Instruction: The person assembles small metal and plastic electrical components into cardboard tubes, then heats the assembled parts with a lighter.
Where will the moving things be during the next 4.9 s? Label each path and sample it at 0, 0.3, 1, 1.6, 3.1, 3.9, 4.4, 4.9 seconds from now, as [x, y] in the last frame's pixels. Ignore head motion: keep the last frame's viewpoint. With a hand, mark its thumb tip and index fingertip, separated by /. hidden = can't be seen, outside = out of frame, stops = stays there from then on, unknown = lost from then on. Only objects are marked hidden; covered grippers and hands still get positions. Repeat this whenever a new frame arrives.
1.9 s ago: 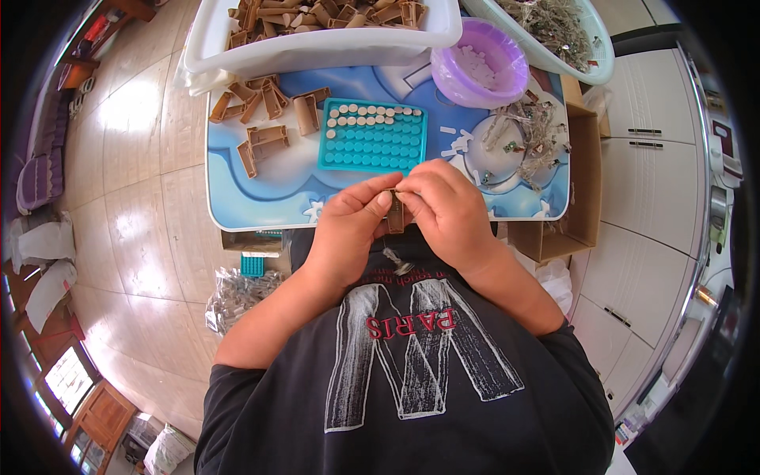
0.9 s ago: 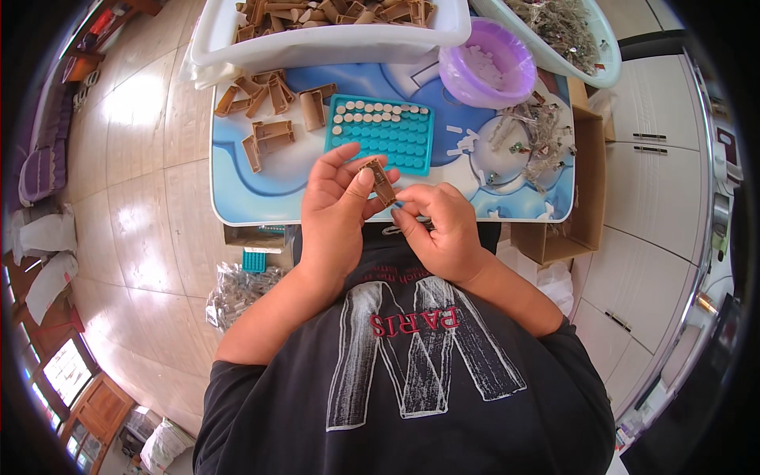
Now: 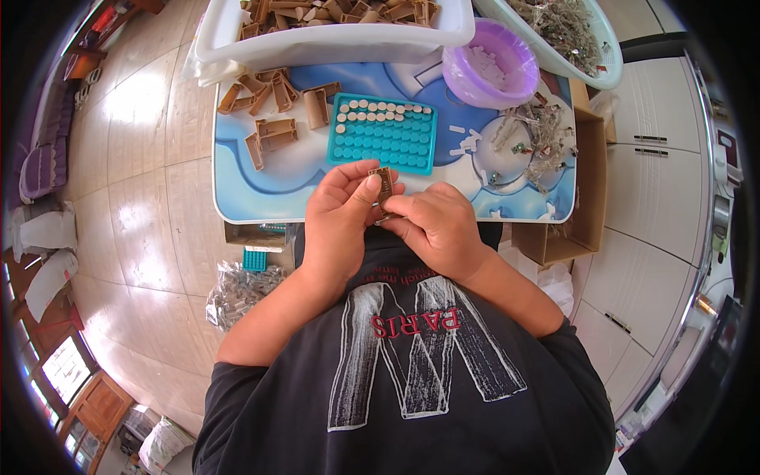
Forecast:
brown battery case base: [382, 190] [382, 199] [368, 184] [369, 183] [370, 181] [369, 187] [362, 191] [340, 195]
LED wire light bundle: hidden hidden hidden [387, 217] [388, 219] [389, 217] [390, 226] [368, 224]
silver button battery: [399, 118] [399, 118] [398, 115] [362, 168] [367, 168] hidden hidden hidden
silver button battery: [380, 116] [380, 116] [380, 116] [380, 116] [380, 115] [365, 171] hidden hidden
left hand: [373, 176]/[374, 165] [372, 181]/[379, 171] [356, 172]/[364, 159] [357, 170]/[365, 157] [358, 170]/[363, 158] [361, 174]/[364, 162] [356, 173]/[360, 166] [331, 176]/[341, 165]
right hand: [392, 223]/[393, 206] [395, 216]/[395, 196] [410, 121]/[408, 109] [377, 173]/[383, 165] [393, 125]/[394, 114] [378, 175]/[381, 167] [382, 162]/[373, 137] [314, 119]/[295, 82]

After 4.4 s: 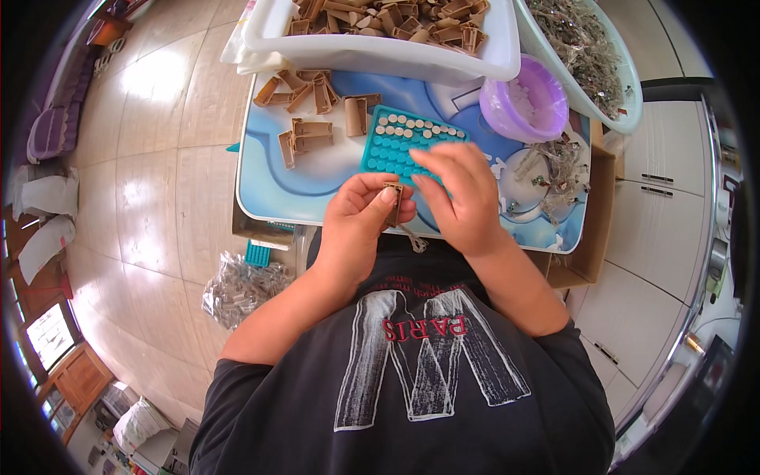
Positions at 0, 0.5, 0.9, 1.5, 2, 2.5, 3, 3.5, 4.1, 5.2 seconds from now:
brown battery case base: [393, 204] [371, 204] [398, 194] [433, 229] [408, 193] [407, 199] [411, 192] [418, 194] [422, 201] [436, 214]
brown half-cylinder cover: [355, 116] [350, 111] [404, 171] [454, 216] [436, 244] [449, 228] [422, 255] [412, 254] [453, 236] [443, 213]
LED wire light bundle: [416, 241] [395, 237] [407, 220] [436, 282] [428, 218] [431, 227] [416, 234] [425, 237] [434, 241] [426, 255]
left hand: [390, 186]/[394, 179] [366, 185]/[374, 176] [398, 190]/[404, 173] [431, 205]/[450, 210] [401, 174]/[406, 168] [406, 180]/[409, 174] [404, 176]/[407, 166] [407, 172]/[411, 167] [420, 181]/[426, 171] [446, 225]/[444, 186]
right hand: [417, 179]/[414, 155] [353, 125]/[341, 85] [399, 175]/[408, 140] [450, 256]/[449, 188] [433, 269]/[446, 216] [437, 255]/[458, 199] [419, 291]/[421, 231] [412, 286]/[412, 230] [443, 265]/[447, 207] [440, 242]/[453, 197]

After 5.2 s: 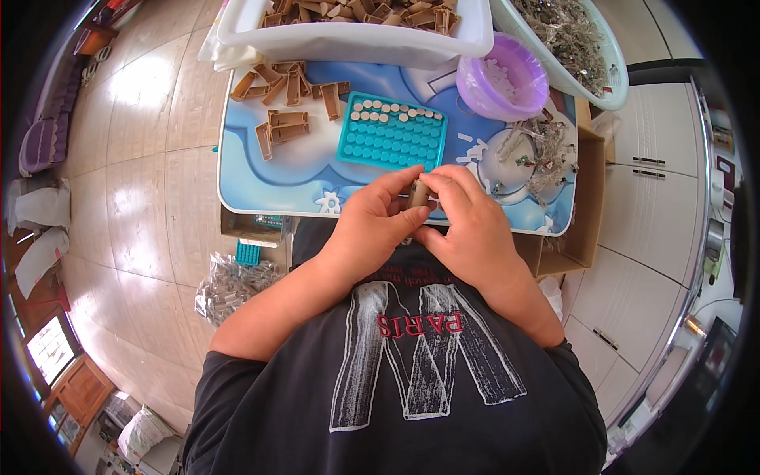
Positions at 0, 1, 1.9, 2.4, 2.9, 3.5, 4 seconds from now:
brown battery case base: [414, 198] [422, 219] [409, 202] [409, 210] [412, 210] [417, 212] [418, 211]
brown half-cylinder cover: [420, 196] [425, 217] [412, 202] [411, 210] [414, 210] [419, 212] [421, 211]
LED wire light bundle: [406, 240] [415, 266] [419, 252] [425, 239] [423, 245] [426, 248] [430, 253]
small white plastic tab: hidden hidden [482, 189] [430, 201] stops
left hand: [425, 209]/[421, 170] [422, 208]/[431, 201] [404, 182]/[420, 182] [400, 185]/[416, 188] [404, 186]/[422, 187] [413, 191]/[430, 195] [413, 188]/[429, 196]
right hand: [420, 226]/[429, 179] [437, 218]/[444, 183] [483, 198]/[482, 189] [444, 204]/[446, 198] [437, 208]/[442, 202] stops

